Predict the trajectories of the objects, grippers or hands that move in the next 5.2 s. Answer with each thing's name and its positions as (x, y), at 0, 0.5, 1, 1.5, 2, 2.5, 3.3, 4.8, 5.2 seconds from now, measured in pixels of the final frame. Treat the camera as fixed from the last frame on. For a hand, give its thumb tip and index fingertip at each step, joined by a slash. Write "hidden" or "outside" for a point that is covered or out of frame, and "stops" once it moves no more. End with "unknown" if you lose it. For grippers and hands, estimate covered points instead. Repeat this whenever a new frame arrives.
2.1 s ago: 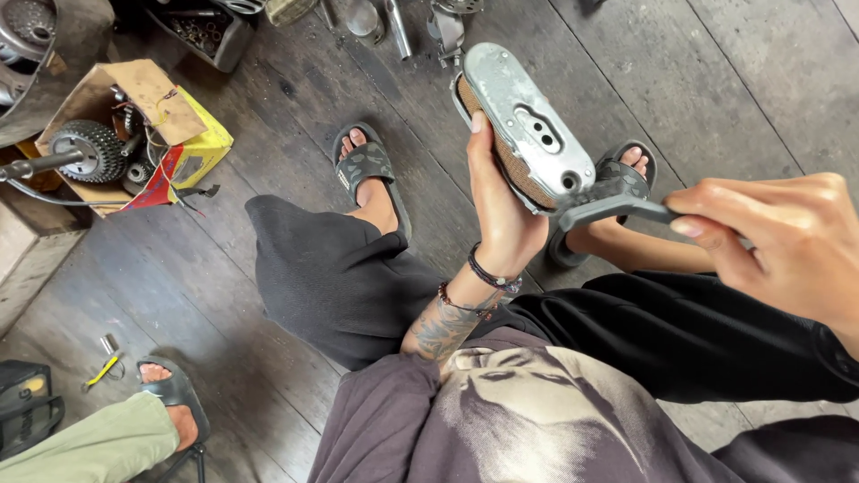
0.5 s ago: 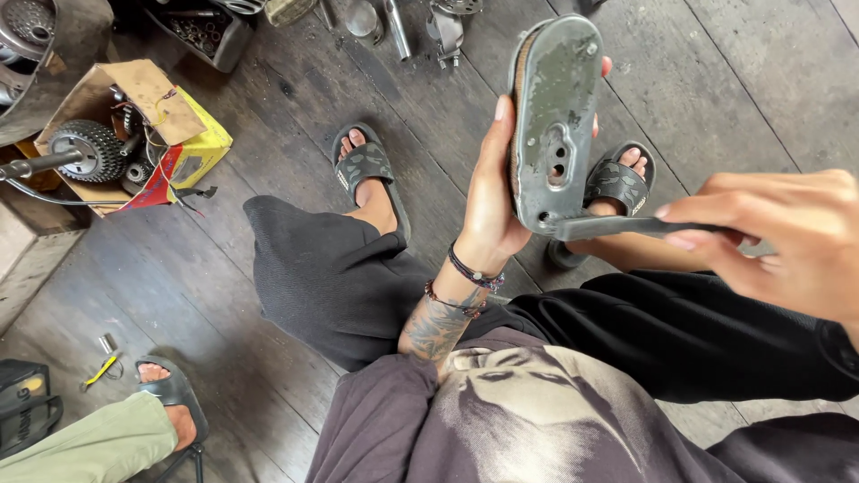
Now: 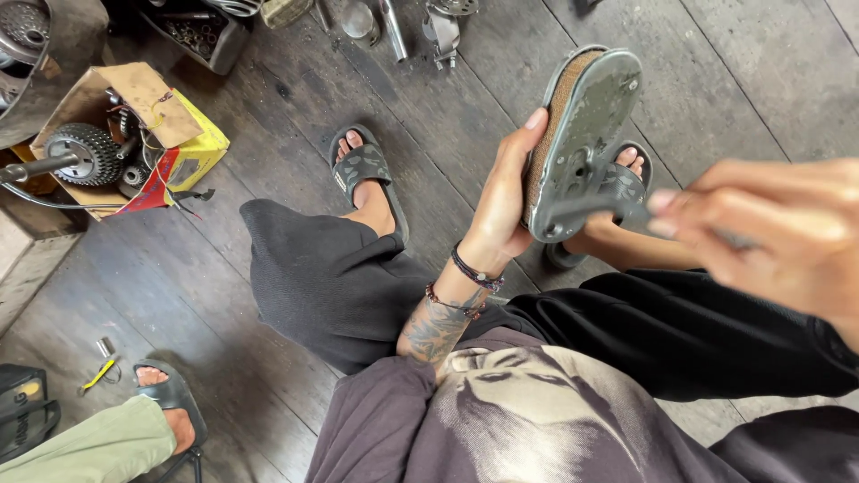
oval metal air filter: (581, 142) (587, 142) (593, 148) (610, 137) (613, 145) (608, 146) (607, 145) (607, 146) (589, 158)
black cleaning brush: (631, 208) (705, 133) (639, 172) (673, 182) (644, 202) (642, 197) (663, 182) (635, 202) (771, 78)
left hand: (541, 116)/(565, 134) (547, 119)/(557, 125) (561, 125)/(584, 154) (577, 149)/(594, 71) (584, 153)/(602, 82) (577, 142)/(600, 76) (577, 145)/(603, 74) (576, 150)/(599, 77) (540, 128)/(569, 134)
right hand: (653, 220)/(676, 224) (745, 119)/(760, 103) (634, 180)/(692, 140) (666, 208)/(718, 209) (633, 221)/(708, 180) (632, 211)/(707, 180) (668, 204)/(719, 206) (644, 203)/(702, 174) (791, 122)/(749, 105)

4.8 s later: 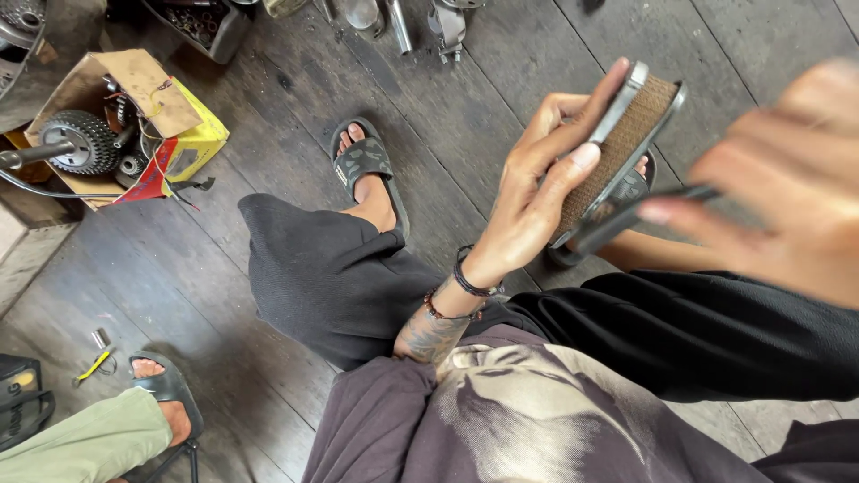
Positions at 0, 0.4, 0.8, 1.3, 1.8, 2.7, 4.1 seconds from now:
oval metal air filter: (620, 145) (598, 156) (604, 157) (589, 154) (581, 152) (577, 147) (562, 142)
black cleaning brush: (644, 203) (783, 79) (656, 160) (640, 175) (642, 167) (651, 128) (608, 194)
left hand: (589, 148)/(614, 74) (550, 124)/(578, 131) (561, 127)/(590, 168) (542, 127)/(554, 132) (535, 127)/(545, 132) (532, 120)/(543, 123) (516, 116)/(554, 127)
right hand: (653, 204)/(714, 175) (801, 124)/(759, 106) (634, 182)/(703, 158) (614, 178)/(689, 155) (612, 164)/(693, 154) (616, 141)/(699, 125) (594, 204)/(666, 195)

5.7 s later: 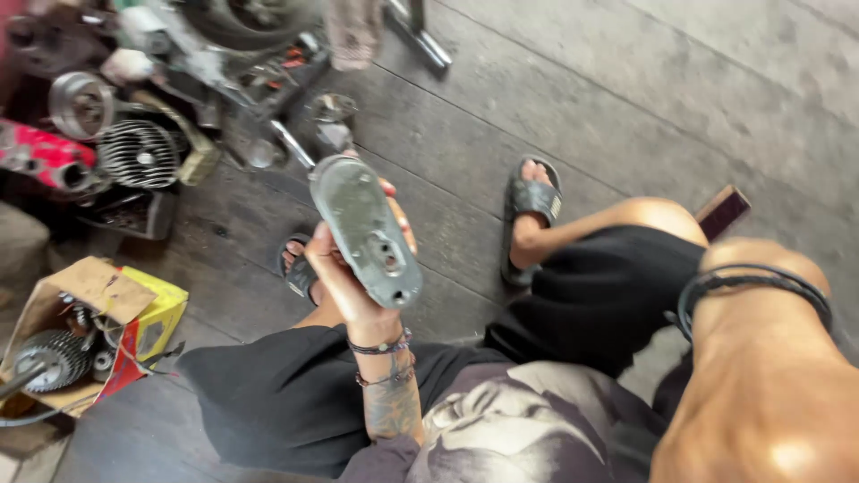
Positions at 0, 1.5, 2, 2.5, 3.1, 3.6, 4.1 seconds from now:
oval metal air filter: (364, 228) (367, 231) (397, 222) (420, 215) (418, 217) (406, 221) (369, 212)
black cleaning brush: hidden hidden (451, 168) (460, 196) (466, 168) (458, 192) (499, 120)
left hand: (308, 220)/(380, 178) (323, 224)/(375, 185) (350, 222)/(394, 214) (370, 217)/(396, 218) (371, 217)/(411, 219) (361, 224)/(383, 244) (329, 217)/(370, 168)

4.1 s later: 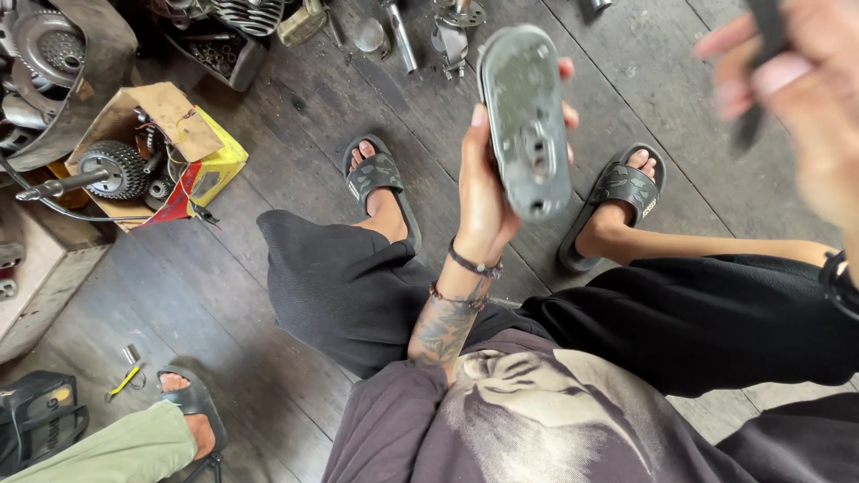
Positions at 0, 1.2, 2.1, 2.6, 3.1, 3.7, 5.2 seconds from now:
oval metal air filter: (523, 121) (559, 120) (573, 97) (547, 103) (569, 105) (563, 108) (579, 127)
black cleaning brush: (765, 54) (630, 238) (615, 159) outside (835, 205) (748, 69) (680, 96)
left hand: (482, 109)/(544, 69) (525, 88)/(559, 29) (536, 58)/(575, 6) (510, 66)/(550, 13) (535, 56)/(573, 10) (532, 63)/(569, 19) (549, 84)/(590, 47)
right hand: (718, 91)/(685, 97) (636, 261)/(615, 253) (637, 182)/(629, 202) (814, 293)/(833, 298) unknown

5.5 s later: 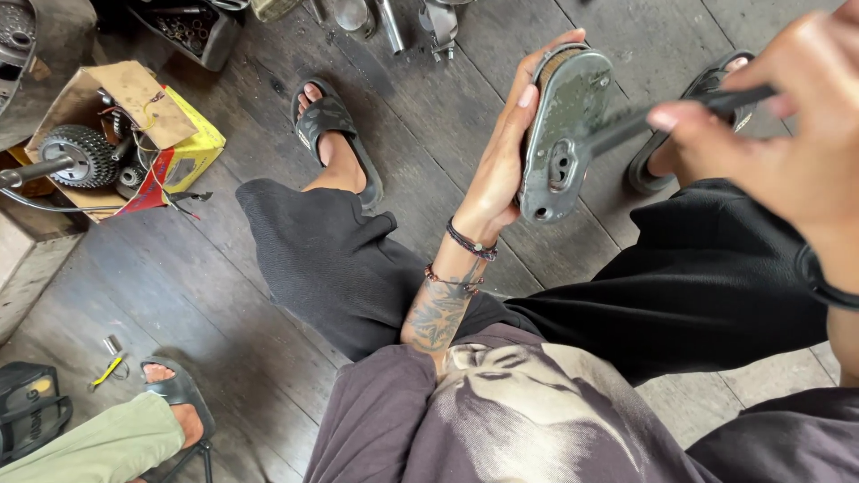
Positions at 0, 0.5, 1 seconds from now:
black cleaning brush: (664, 110) (676, 98) (679, 101)

